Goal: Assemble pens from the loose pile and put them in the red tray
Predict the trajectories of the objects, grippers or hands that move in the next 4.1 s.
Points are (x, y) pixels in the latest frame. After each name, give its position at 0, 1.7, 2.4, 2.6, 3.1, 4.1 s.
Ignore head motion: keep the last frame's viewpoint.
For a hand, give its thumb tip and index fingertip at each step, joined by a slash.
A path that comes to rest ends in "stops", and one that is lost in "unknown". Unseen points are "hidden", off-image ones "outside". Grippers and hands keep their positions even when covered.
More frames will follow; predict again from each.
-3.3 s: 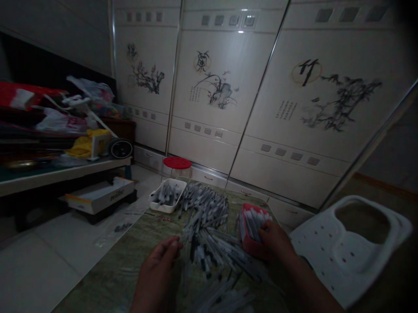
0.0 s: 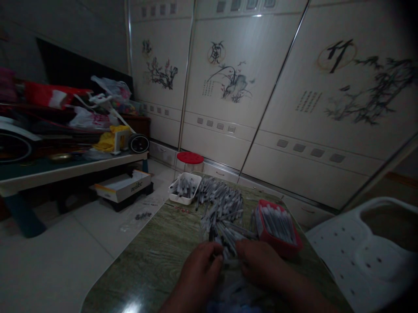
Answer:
clear plastic pen barrel: hidden (199, 229) (197, 238) (195, 239) (199, 241) (208, 243)
thin black pen refill: hidden hidden hidden (246, 246) (236, 245) (228, 248)
left hand: (220, 258)/(225, 253) (201, 233)/(202, 236) (204, 236)/(199, 229) (201, 239)/(198, 237) (203, 241)/(201, 241) (208, 243)/(205, 243)
right hand: (249, 266)/(240, 259) (210, 212)/(212, 210) unknown

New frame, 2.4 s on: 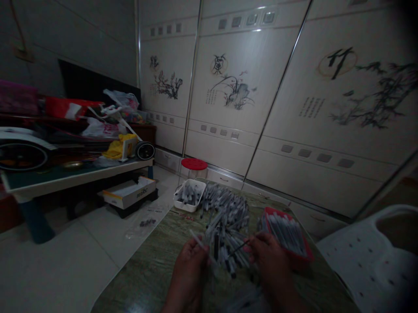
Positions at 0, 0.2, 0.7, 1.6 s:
clear plastic pen barrel: (203, 247) (201, 248) (205, 250) (214, 253)
thin black pen refill: hidden (253, 256) (243, 255) (235, 259)
left hand: (210, 245)/(204, 238) (207, 248)/(204, 246) (209, 250)/(207, 250) (214, 253)/(211, 252)

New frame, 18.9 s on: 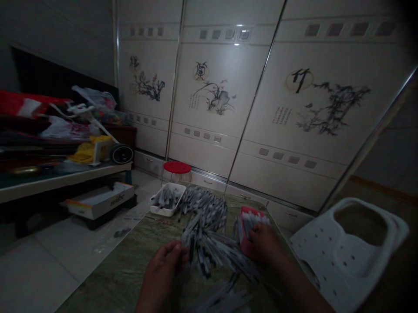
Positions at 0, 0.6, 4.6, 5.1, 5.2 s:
left hand: (183, 244)/(182, 245) (175, 246)/(174, 245) (166, 246)/(166, 251) (169, 246)/(170, 251) (173, 246)/(173, 253)
right hand: (249, 230)/(253, 233) (247, 235)/(245, 240) unknown

